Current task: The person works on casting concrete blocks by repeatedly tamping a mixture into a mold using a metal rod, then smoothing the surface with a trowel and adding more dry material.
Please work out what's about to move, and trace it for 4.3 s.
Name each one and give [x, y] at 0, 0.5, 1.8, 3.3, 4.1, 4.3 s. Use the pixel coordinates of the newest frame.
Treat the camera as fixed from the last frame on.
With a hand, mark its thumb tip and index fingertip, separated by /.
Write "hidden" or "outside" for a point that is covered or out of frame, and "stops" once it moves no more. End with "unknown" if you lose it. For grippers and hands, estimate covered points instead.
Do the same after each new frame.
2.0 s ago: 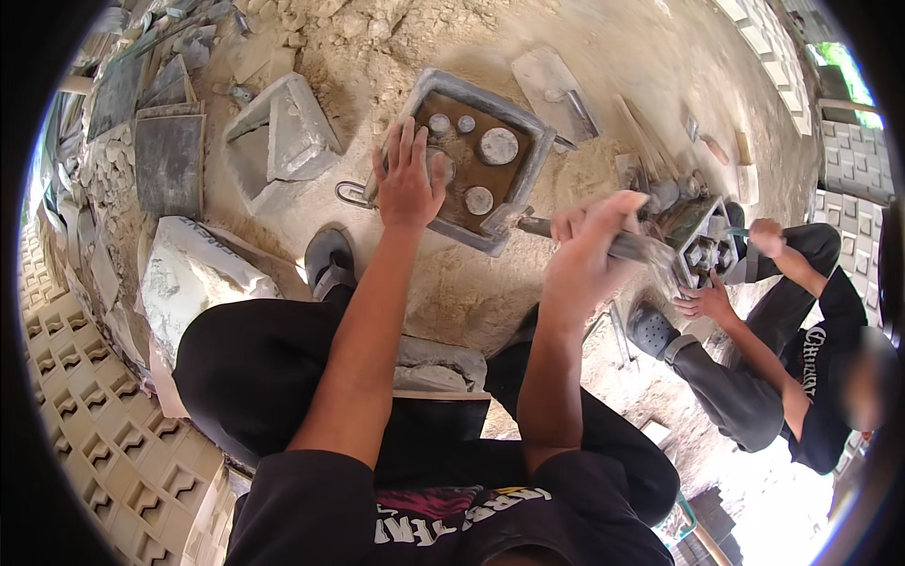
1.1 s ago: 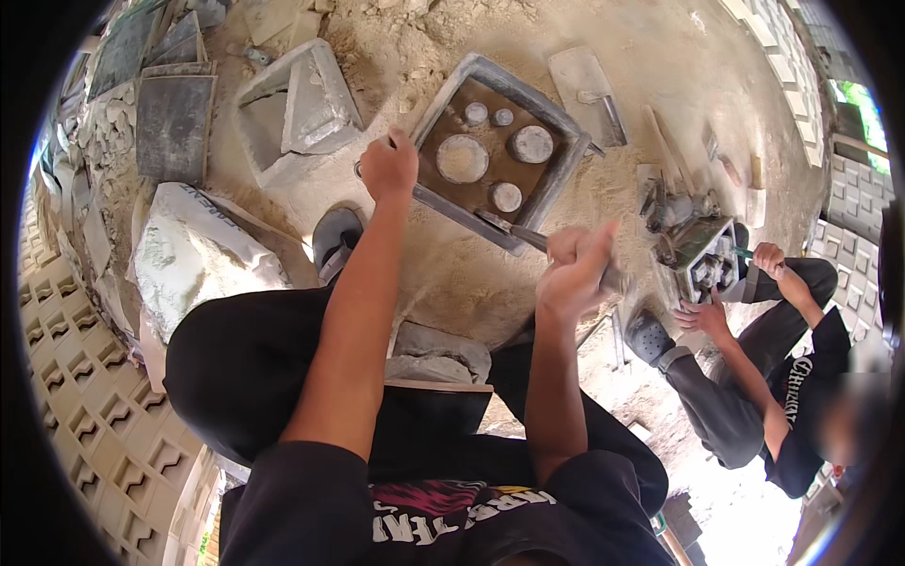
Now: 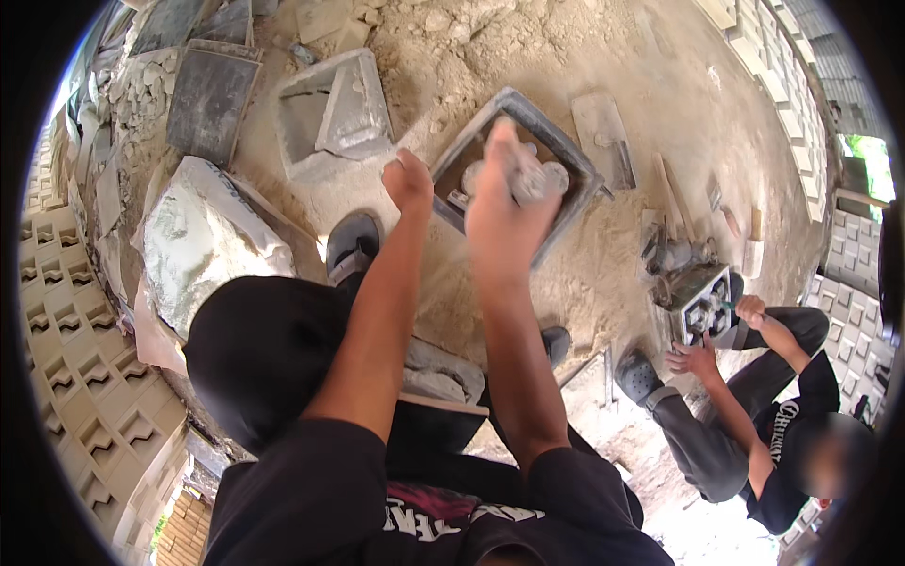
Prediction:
metal tamping rod with flat blade: [498, 192] [482, 211] [494, 210] [562, 127] [536, 133] [535, 131]
left hand: [400, 151]/[413, 168] [397, 150]/[412, 168] [415, 144]/[419, 163] [423, 146]/[423, 167] stops
right hand: [507, 136]/[490, 187] [494, 167]/[475, 213] [477, 182]/[479, 209] [570, 76]/[545, 106] [532, 73]/[518, 116] [532, 86]/[515, 133]

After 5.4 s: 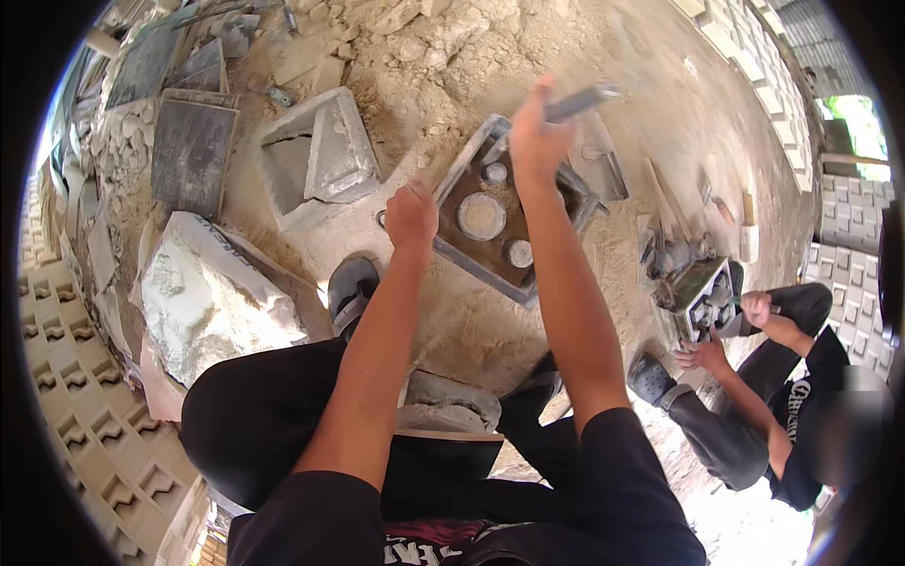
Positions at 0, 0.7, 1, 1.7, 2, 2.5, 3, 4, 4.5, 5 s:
metal tamping rod with flat blade: [549, 116] [571, 129] [587, 142] [572, 179] [597, 203] [610, 162] [577, 208] [577, 215] [604, 236] [573, 205]
right hand: [540, 70]/[526, 109] [552, 94]/[555, 135] [575, 100]/[567, 139] [539, 149]/[542, 181] [582, 169]/[569, 200] [601, 127]/[586, 154] [547, 176]/[543, 205] [538, 206]/[559, 231] [576, 216]/[581, 244] [544, 185]/[553, 214]

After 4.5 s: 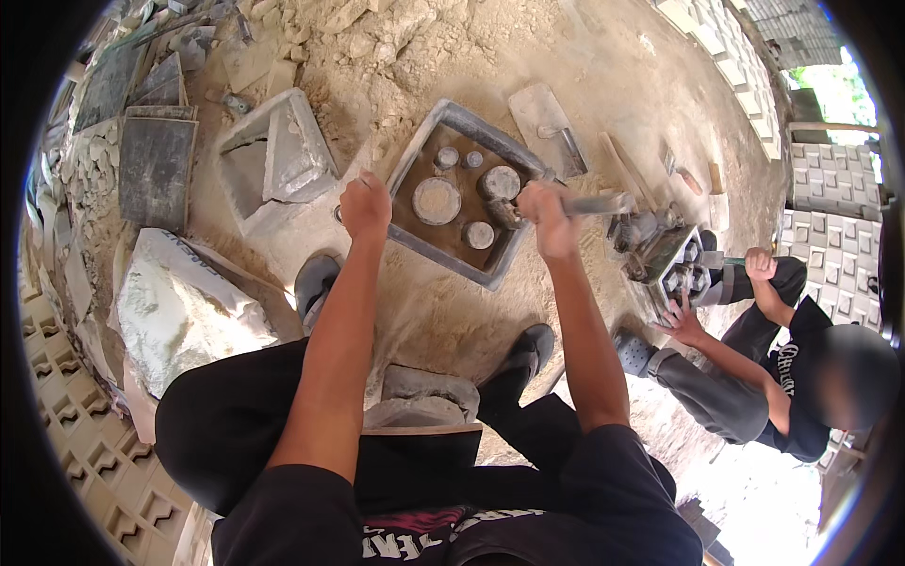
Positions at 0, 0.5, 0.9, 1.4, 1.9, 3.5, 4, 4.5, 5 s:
metal tamping rod with flat blade: [560, 207] [525, 178] [493, 146] [476, 103] [545, 140] [572, 131] [505, 150] [516, 188] [509, 241]
right hand: [530, 190]/[537, 218] [494, 161]/[506, 190] [447, 142]/[466, 167] [467, 55]/[460, 106] [583, 93]/[549, 126] [561, 116]/[580, 134] [466, 139]/[500, 158] [493, 139]/[496, 186] [499, 185]/[499, 234]

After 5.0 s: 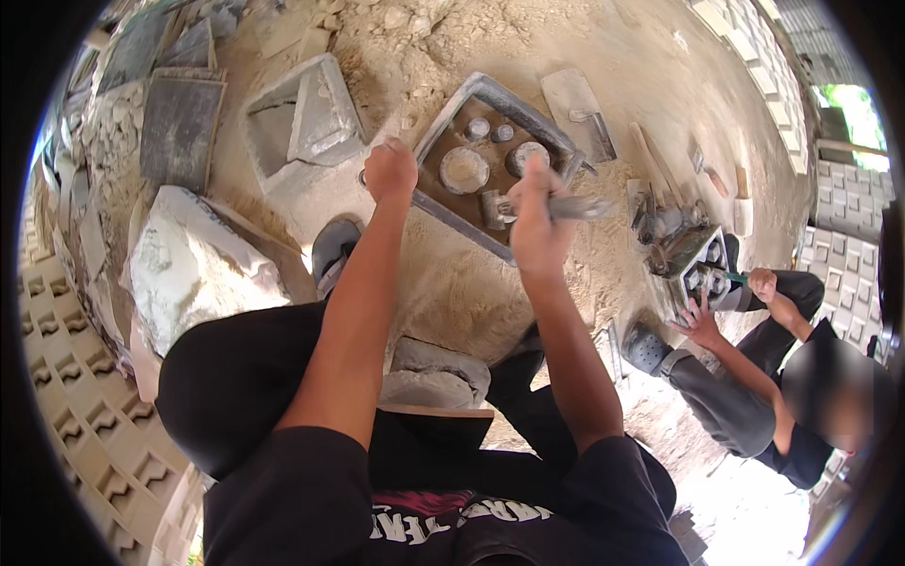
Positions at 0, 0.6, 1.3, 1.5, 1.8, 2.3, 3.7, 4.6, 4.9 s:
metal tamping rod with flat blade: [540, 208] [547, 248] [588, 211] [575, 206] [572, 209] [566, 214] stops
rectangular flat trowel: [578, 116] [578, 116] [578, 116] [578, 116] [578, 116] [587, 117] [559, 103] [558, 64] [562, 111]
left hand: [390, 136]/[391, 157] [393, 135]/[393, 157] [421, 134]/[410, 140] [450, 123]/[440, 100] [483, 130]/[472, 86] [484, 121]/[476, 79] [487, 111]/[470, 86] [489, 99]/[470, 80] [453, 87]/[444, 83]
right hand: [533, 153]/[530, 203] [535, 235]/[547, 252] [587, 152]/[586, 182] [584, 160]/[579, 174] [576, 162]/[570, 167] [603, 140]/[603, 147] [556, 93]/[569, 101] [560, 65]/[578, 72] [572, 114]/[590, 115]

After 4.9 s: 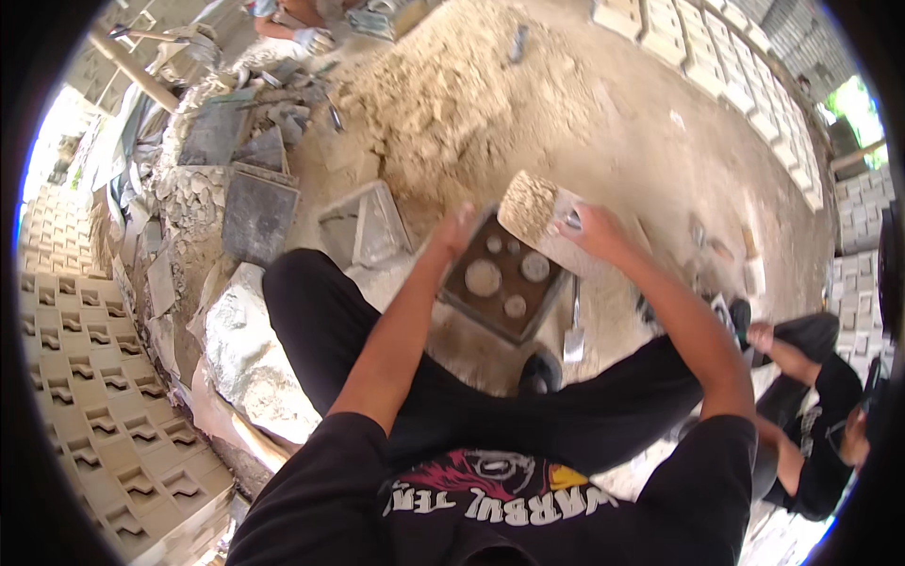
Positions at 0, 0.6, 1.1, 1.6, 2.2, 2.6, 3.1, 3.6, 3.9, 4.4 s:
rectangular flat trowel: [557, 224] [526, 274] [514, 291] [585, 256] [576, 221] [556, 207] [510, 187] [546, 177] [574, 204] [560, 185]
left hand: [475, 210]/[470, 204] [469, 211]/[475, 220] [466, 223]/[461, 243] [500, 223]/[496, 224] [473, 211]/[467, 209] [477, 233]/[464, 226] [477, 231]/[469, 235] [482, 225]/[474, 229] [490, 207]/[485, 199] [510, 232]/[496, 202]
right hand: [561, 227]/[578, 224] [518, 272]/[536, 264] [511, 288]/[525, 277] [578, 236]/[577, 231] [575, 209]/[576, 207] [547, 199]/[558, 198] [501, 177]/[511, 181] [554, 182]/[566, 182] [582, 207]/[583, 197] [548, 202]/[552, 202]

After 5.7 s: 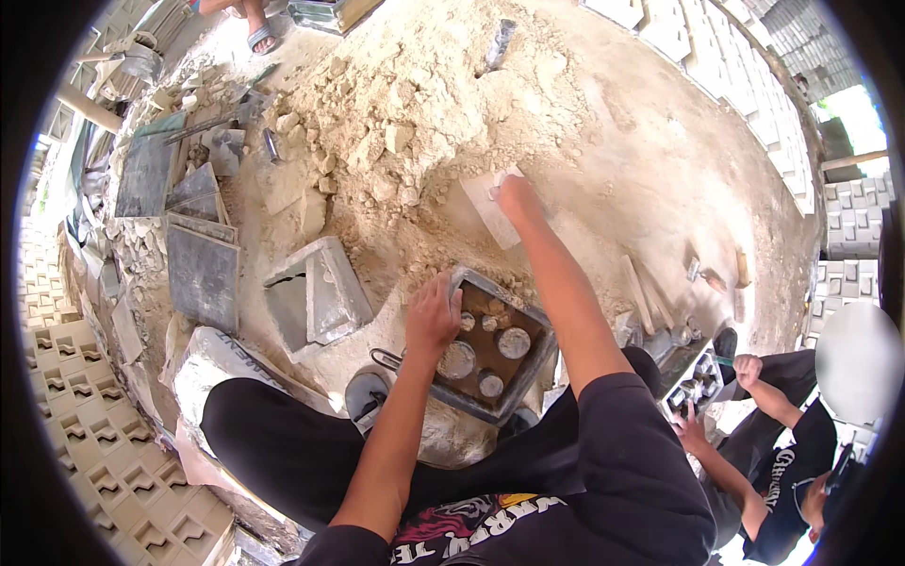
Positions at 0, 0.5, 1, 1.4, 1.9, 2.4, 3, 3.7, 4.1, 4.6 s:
rectangular flat trowel: [503, 205] [531, 215] [581, 358] [570, 388] [548, 408] [602, 312] [520, 204] [533, 234] [501, 320] [510, 344]
left hand: [456, 291]/[444, 272] [455, 286]/[444, 271] [510, 315]/[504, 284] [527, 351]/[531, 324] [503, 368]/[499, 362] [478, 293]/[472, 265] [462, 301]/[454, 266] [443, 282]/[442, 259] [427, 295]/[421, 291] [428, 340]/[420, 336]
right hand: [498, 197]/[510, 197] [539, 221]/[552, 222] [582, 362]/[596, 354] [558, 385]/[562, 377] [545, 402]/[545, 396] [598, 317]/[599, 311] [514, 197]/[520, 201] [546, 241]/[557, 233] [513, 330]/[515, 324] [495, 367]/[502, 364]

